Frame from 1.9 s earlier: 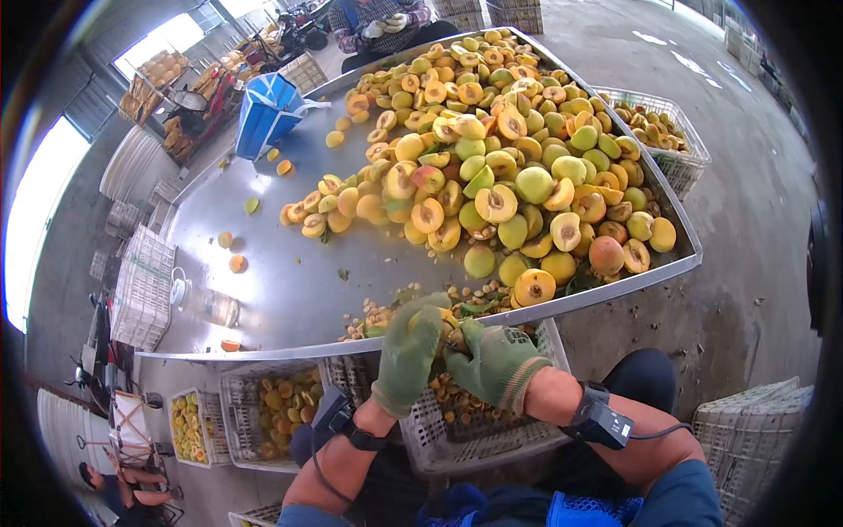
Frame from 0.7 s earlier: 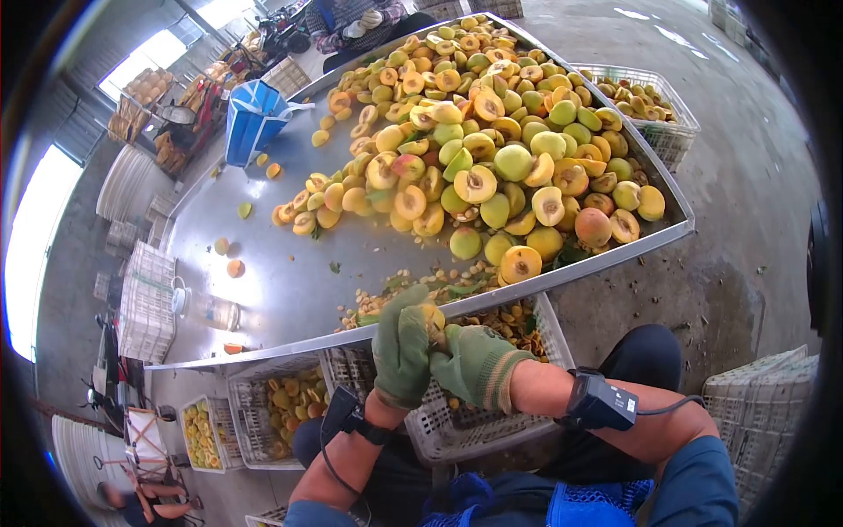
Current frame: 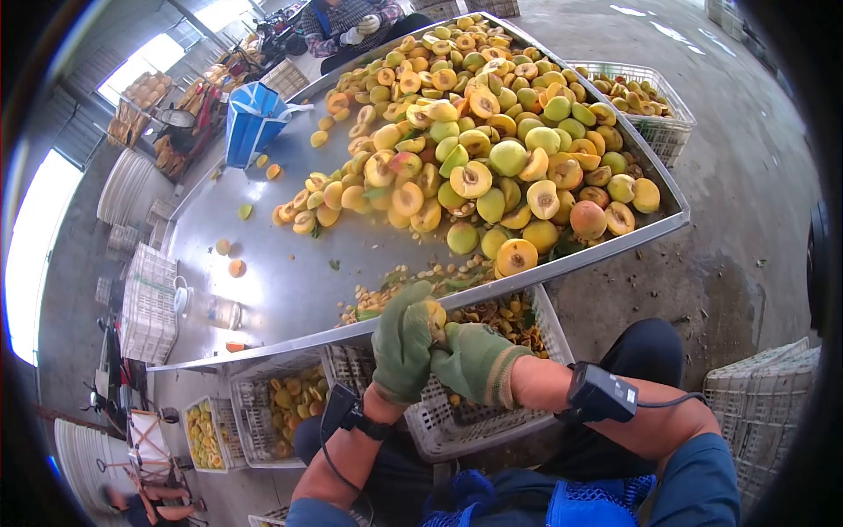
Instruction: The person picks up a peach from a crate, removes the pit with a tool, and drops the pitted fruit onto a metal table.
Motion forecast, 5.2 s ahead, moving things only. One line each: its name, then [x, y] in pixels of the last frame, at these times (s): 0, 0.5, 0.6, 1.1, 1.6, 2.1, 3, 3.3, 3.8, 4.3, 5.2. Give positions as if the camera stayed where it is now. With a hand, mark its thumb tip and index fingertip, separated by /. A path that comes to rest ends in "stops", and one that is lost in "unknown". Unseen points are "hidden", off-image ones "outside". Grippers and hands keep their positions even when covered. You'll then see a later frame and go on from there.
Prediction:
metal pitting tool: [439, 336] [443, 329] [444, 337] [446, 343] [448, 355] [447, 377] [479, 415] [479, 442] [463, 394] [416, 314] [438, 332]
yellow peach half: [432, 318] [428, 312] [433, 317] [433, 320] [441, 329] [436, 352] [397, 388] hidden hidden hidden hidden
yellow peach half: [304, 221] [304, 221] [304, 221] [304, 221] [304, 221] [304, 221] [304, 221] [304, 221] [320, 241] [351, 281] [427, 321]
left hand: [420, 311]/[421, 288] [422, 314]/[432, 284] [419, 320]/[430, 292] [422, 324]/[432, 292] [436, 338]/[440, 304] [404, 356]/[432, 313] [367, 377]/[403, 360] [313, 412]/[306, 408] [301, 212]/[298, 213] [349, 273]/[360, 266] [407, 300]/[427, 292]
right hand: [431, 356]/[436, 353] [436, 359]/[447, 379] [434, 364]/[445, 378] [434, 367]/[447, 379] [438, 389]/[453, 402] [434, 408]/[450, 427] [462, 438]/[481, 436] [470, 464]/[497, 457] [460, 407]/[464, 385] [405, 339]/[417, 330] [436, 349]/[449, 337]

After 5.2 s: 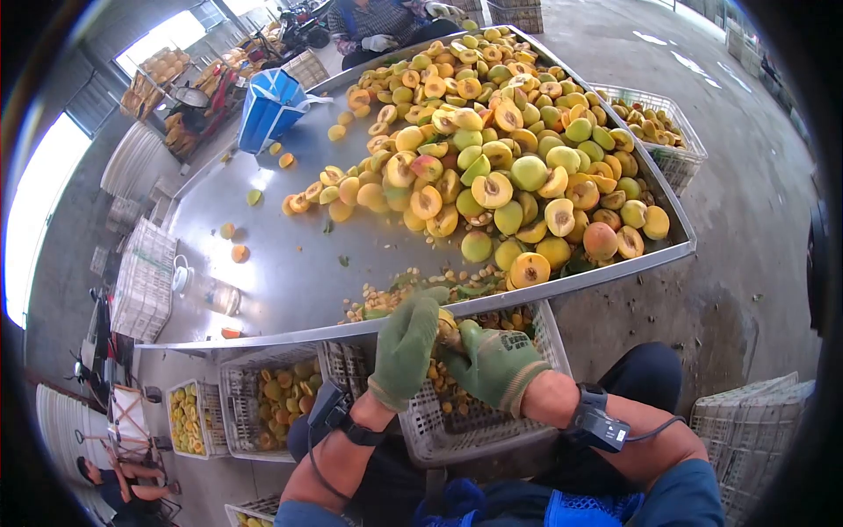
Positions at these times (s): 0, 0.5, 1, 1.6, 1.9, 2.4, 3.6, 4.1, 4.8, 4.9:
metal pitting tool: [450, 337] [450, 348] [450, 348] [451, 357] [456, 360] [456, 362] [464, 388] [460, 439] [470, 401] [475, 405]
yellow peach half: [444, 325] [443, 329] [443, 328] [442, 336] [445, 338] [455, 342] [460, 364] [460, 400] [416, 386] [405, 391]
left hand: [425, 303]/[444, 296] [424, 308]/[437, 298] [420, 313]/[440, 298] [434, 325]/[443, 310] [446, 327]/[451, 311] [434, 317]/[458, 314] [436, 350]/[474, 326] [424, 384]/[479, 366] [373, 363]/[431, 358] [363, 371]/[419, 366]
right hand: [448, 353]/[461, 343] [442, 362]/[454, 356] [440, 364]/[442, 364] [441, 379]/[444, 382] [447, 379]/[451, 380] [450, 378]/[453, 378] [448, 413]/[460, 441] [463, 447]/[474, 481] [466, 413]/[460, 448] [462, 419]/[460, 449]

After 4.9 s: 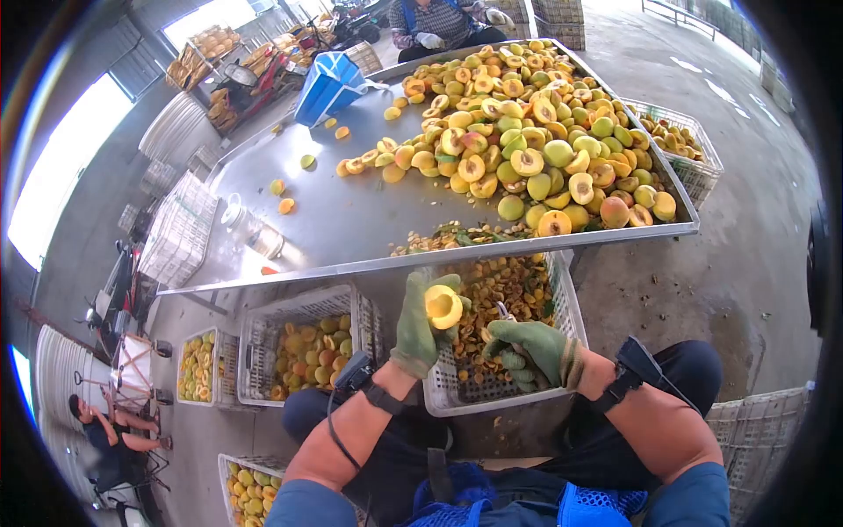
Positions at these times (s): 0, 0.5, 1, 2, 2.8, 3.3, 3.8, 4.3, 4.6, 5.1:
metal pitting tool: [504, 312] [499, 358] [509, 317] [477, 268] [489, 256] [495, 262] [493, 254] [502, 269] [508, 273] [501, 276]
orange-yellow peach half: hidden hidden hidden [473, 246] [480, 251] [486, 258] [484, 237] [485, 249] stops
left hand: [411, 273]/[457, 283] [337, 299]/[326, 302] [442, 166]/[431, 145] [447, 209]/[482, 231] [475, 217]/[501, 235] [485, 235]/[501, 242] [480, 224]/[489, 210] [498, 252]/[499, 228] [505, 257]/[510, 234] [499, 248]/[512, 240]
right hand: [493, 323]/[487, 359] [488, 379]/[508, 393] [507, 344]/[497, 333] [472, 278]/[484, 278] [490, 271]/[502, 265] [493, 282]/[497, 273] [490, 271]/[489, 272] [496, 281]/[497, 284] [497, 288]/[503, 300] [492, 294]/[495, 300]

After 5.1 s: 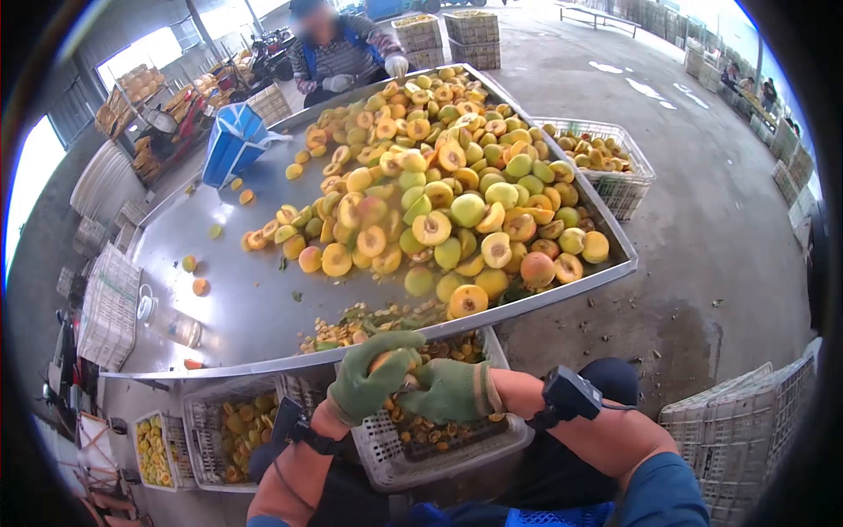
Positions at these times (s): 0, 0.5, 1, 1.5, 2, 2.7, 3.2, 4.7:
metal pitting tool: [410, 382] [406, 380] [405, 446] [415, 431] [443, 428] [407, 342] [391, 356] [443, 451]
orange-yellow peach half: [389, 364] [395, 366] [410, 423] [356, 425] hidden hidden hidden hidden
yellow peach half: [336, 260] [336, 260] [336, 260] [336, 260] [336, 260] [342, 313] [378, 350] hidden
left hand: [401, 359]/[416, 344] [391, 356]/[412, 334] [376, 402]/[425, 383] [319, 402]/[368, 392] [262, 383]/[256, 375] [341, 303]/[353, 297] [364, 327]/[384, 317] [254, 429]/[243, 424]
right hand: [402, 405]/[408, 406] [403, 401]/[411, 426] [416, 453]/[425, 486] [413, 453]/[419, 474] [434, 453]/[450, 437] [402, 361]/[414, 357] [388, 371]/[398, 355] [444, 472]/[459, 461]

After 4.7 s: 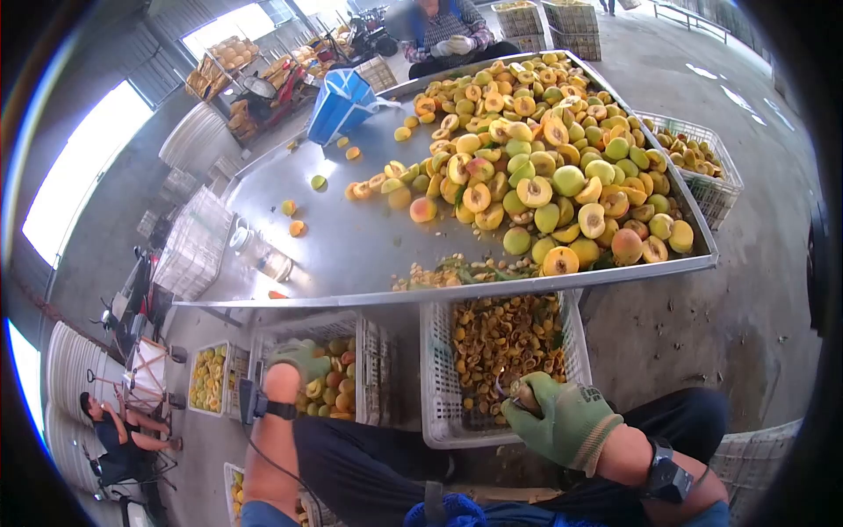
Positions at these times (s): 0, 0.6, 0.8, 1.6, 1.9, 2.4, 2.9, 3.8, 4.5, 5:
metal pitting tool: [514, 391] [516, 319] [506, 286] [489, 294] [488, 300] [490, 299] [497, 305] [506, 401] [540, 302] [499, 294]
red-blushed peach half: [423, 209] [426, 203] [433, 223] [484, 280] [482, 282] [485, 282] [487, 285] hidden hidden hidden
left hand: [327, 357]/[316, 352] [421, 186]/[431, 198] [422, 200]/[446, 204] [477, 256]/[492, 254] [477, 264]/[488, 258] [477, 263]/[487, 258] [485, 272]/[492, 258] [370, 336]/[362, 317] [487, 200]/[471, 192] [475, 260]/[490, 255]
right hand: [509, 414]/[526, 407] [510, 337]/[526, 340] [502, 302]/[518, 305] [486, 310]/[497, 293] [484, 317]/[495, 305] [488, 313]/[495, 299] [481, 325]/[485, 339] [491, 414]/[495, 445] [526, 318]/[529, 341] [490, 304]/[494, 302]

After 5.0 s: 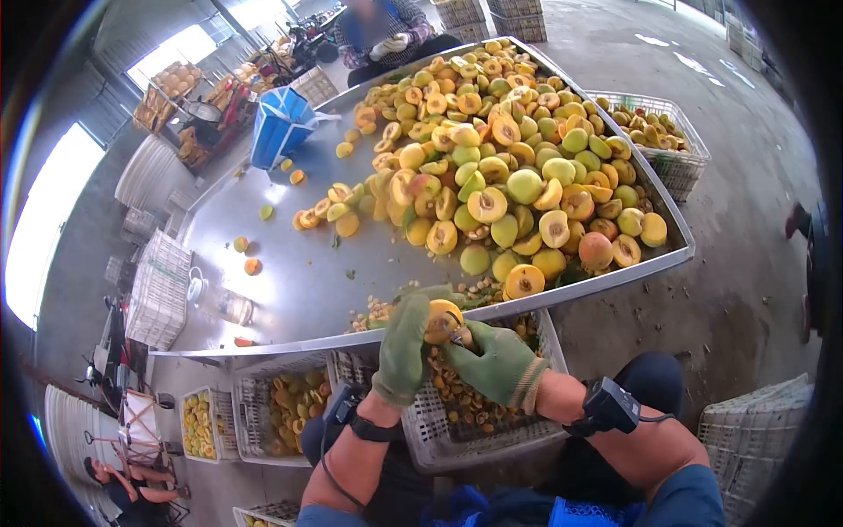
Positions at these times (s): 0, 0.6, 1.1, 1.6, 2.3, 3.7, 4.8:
metal pitting tool: [460, 335] [449, 339] [447, 348] [454, 351] [459, 366] [481, 434] [466, 350]
orange-yellow peach half: [441, 321] [445, 326] [442, 329] [452, 341] [457, 344] [332, 410] hidden
left hand: [427, 305]/[445, 293] [429, 301]/[447, 298] [419, 310]/[435, 300] [440, 311]/[463, 313] [438, 323]/[462, 318] [322, 393]/[339, 385] [368, 265]/[371, 239]
right hand: [451, 348]/[456, 342] [449, 358]/[454, 343] [440, 365]/[448, 360] [452, 366]/[459, 362] [444, 389]/[451, 408] [477, 449]/[484, 479] [452, 371]/[469, 376]

